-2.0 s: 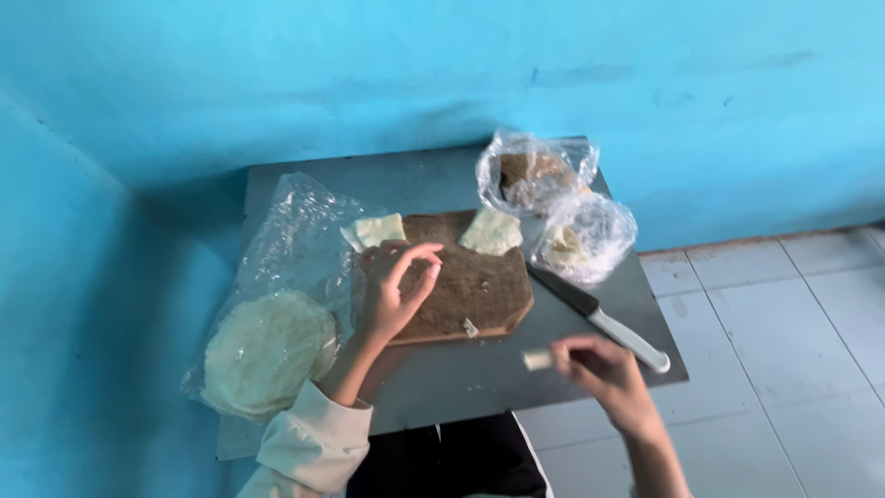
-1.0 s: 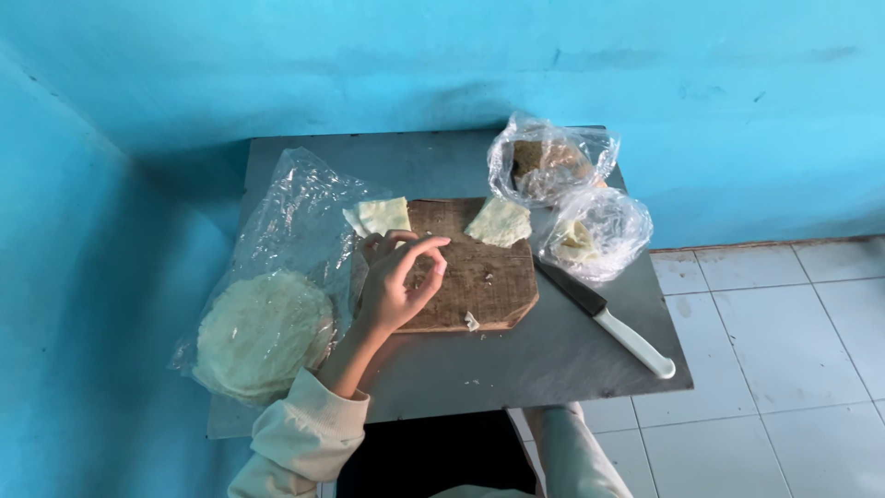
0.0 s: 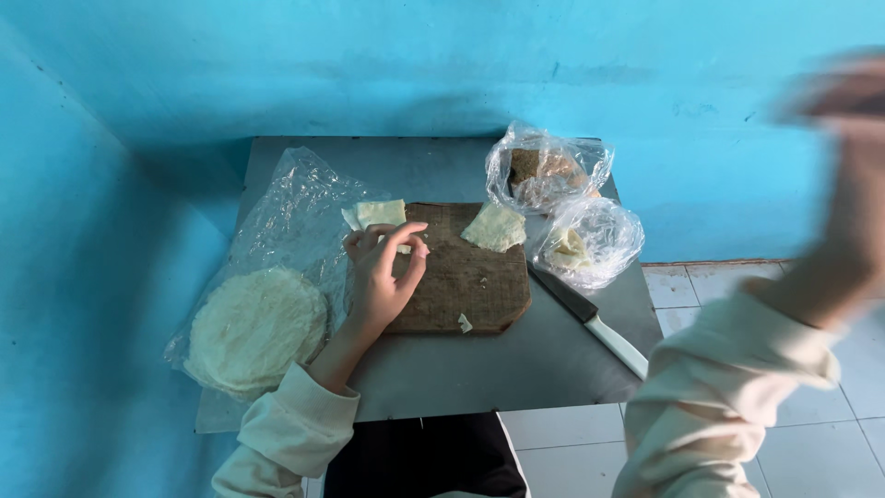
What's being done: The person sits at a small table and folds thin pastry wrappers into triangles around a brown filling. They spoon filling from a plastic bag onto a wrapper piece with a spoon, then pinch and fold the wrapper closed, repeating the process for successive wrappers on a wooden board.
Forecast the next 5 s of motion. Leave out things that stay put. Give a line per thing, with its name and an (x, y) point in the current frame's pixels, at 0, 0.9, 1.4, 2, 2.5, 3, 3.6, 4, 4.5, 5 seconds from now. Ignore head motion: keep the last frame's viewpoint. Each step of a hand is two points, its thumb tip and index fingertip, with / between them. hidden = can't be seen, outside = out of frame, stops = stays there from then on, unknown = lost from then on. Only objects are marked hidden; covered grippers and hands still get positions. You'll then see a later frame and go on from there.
thin quarter-circle pastry wrapper: (494, 228) (487, 227) (485, 226) (493, 214) (529, 178) (473, 347) (467, 442) (463, 399) (458, 343) (453, 284)
left hand: (422, 251)/(423, 227) (469, 234)/(465, 228) (464, 228)/(464, 218) (487, 240)/(486, 219) (491, 250)/(486, 220) (440, 332)/(438, 316) (448, 447)/(449, 422) (373, 497)/(379, 469) outside/(332, 444) (454, 302)/(440, 262)
right hand: (765, 154)/(796, 103) (496, 242)/(499, 232) (483, 246)/(493, 217) (507, 214)/(507, 204) (544, 174)/(544, 163) (462, 335)/(446, 318) (497, 433)/(496, 425) (552, 447)/(545, 429) (587, 441)/(570, 427) (472, 279)/(462, 265)

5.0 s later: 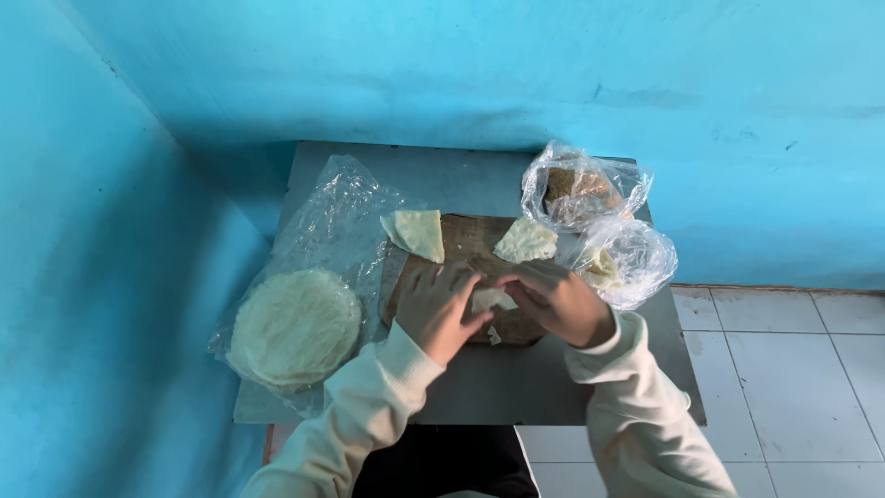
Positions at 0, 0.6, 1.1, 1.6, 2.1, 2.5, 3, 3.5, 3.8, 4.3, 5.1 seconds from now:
thin quarter-circle pastry wrapper: (491, 299) (495, 243) (483, 277) stops
left hand: (489, 315)/(479, 276) (467, 252)/(471, 243) (457, 298)/(461, 288) (453, 298)/(456, 294) (462, 314)/(468, 295) (460, 313)/(469, 294) (462, 313)/(470, 295) (460, 313)/(469, 296) (462, 313)/(470, 295) (457, 311)/(464, 293) (455, 312)/(460, 294)
right hand: (509, 294)/(501, 281) (515, 242)/(515, 232) (509, 289)/(498, 279) (519, 302)/(496, 281) (582, 273)/(572, 260) (617, 278)/(603, 257) (623, 269)/(608, 253) (632, 269)/(608, 261) (585, 276)/(576, 255) (502, 283)/(486, 249) (540, 304)/(513, 282)

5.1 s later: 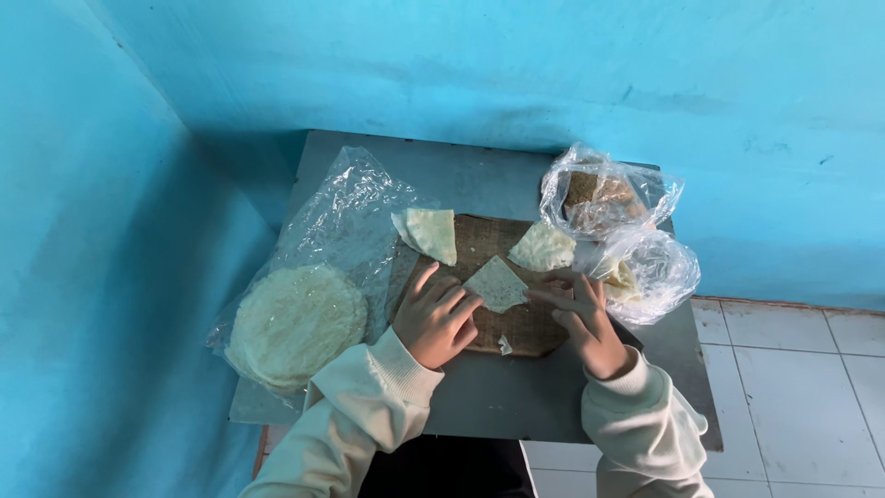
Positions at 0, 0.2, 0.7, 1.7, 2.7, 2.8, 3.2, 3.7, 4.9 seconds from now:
left hand: (467, 320)/(474, 301) (467, 320)/(475, 302) (466, 318)/(474, 302) (462, 314)/(474, 291) (451, 303)/(467, 265) (447, 302)/(467, 262) (431, 301)/(450, 267) (436, 297)/(457, 261) (444, 295)/(477, 262)
right hand: (558, 316)/(531, 291) (553, 322)/(527, 294) (538, 330)/(526, 291) (647, 283)/(639, 272) (640, 274)/(623, 257) (571, 299)/(558, 277) (484, 311)/(469, 288) (471, 328)/(465, 293) (598, 292)/(615, 273)

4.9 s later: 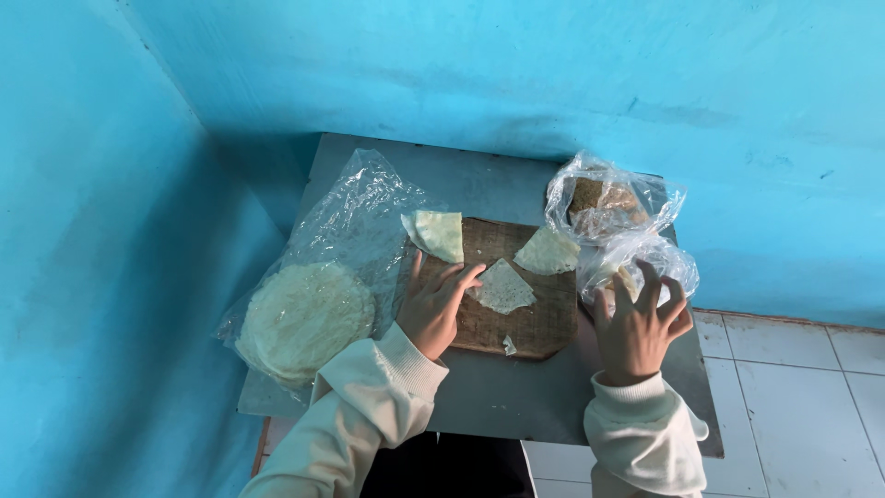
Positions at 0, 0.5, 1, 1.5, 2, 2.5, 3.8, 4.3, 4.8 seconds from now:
small black spoon: hidden hidden hidden hidden hidden (595, 198) (596, 192) (589, 210) (591, 215)
right hand: (598, 297)/(615, 279) (648, 328)/(646, 308) (659, 313)/(654, 317) (600, 273)/(626, 236) (564, 218)/(600, 184) (610, 199)/(632, 177) (608, 194)/(611, 177) (594, 206)/(609, 192) (611, 221)/(636, 218)

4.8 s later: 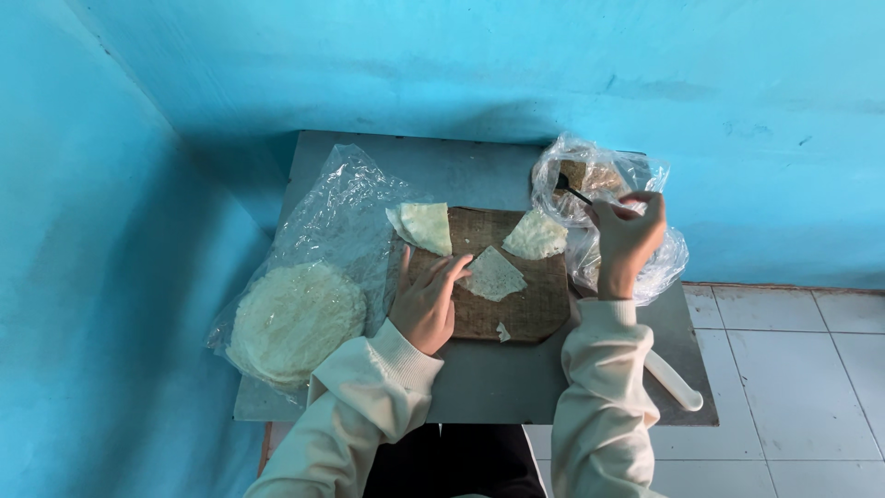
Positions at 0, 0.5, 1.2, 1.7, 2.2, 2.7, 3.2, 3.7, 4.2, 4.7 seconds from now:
small black spoon: (579, 195) (599, 218) (526, 278) (527, 274) (518, 278) (519, 278) (512, 275) (503, 281) (511, 286) (526, 279)
right hand: (599, 199)/(623, 195) (631, 233)/(653, 230) (559, 290)/(579, 281) (561, 286)/(571, 282) (553, 299)/(563, 301) (552, 306)/(558, 306) (552, 315)/(541, 300) (541, 319)/(537, 312) (548, 319)/(544, 314) (559, 310)/(562, 311)

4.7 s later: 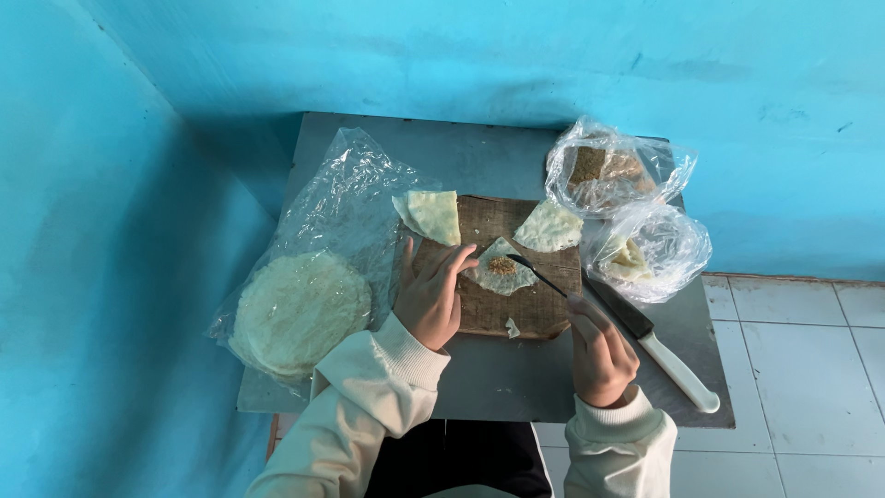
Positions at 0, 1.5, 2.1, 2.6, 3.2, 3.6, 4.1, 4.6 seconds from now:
small black spoon: (539, 275) (575, 253) (596, 171) (598, 180) (575, 254) (541, 275) (540, 268) (534, 268)
right hand: (574, 309)/(578, 311) (607, 285)/(611, 288) (613, 176)/(610, 173) (614, 184)/(617, 178) (605, 276)/(613, 269) (578, 289)/(588, 282) (582, 288)/(588, 281) (572, 290)/(577, 283)

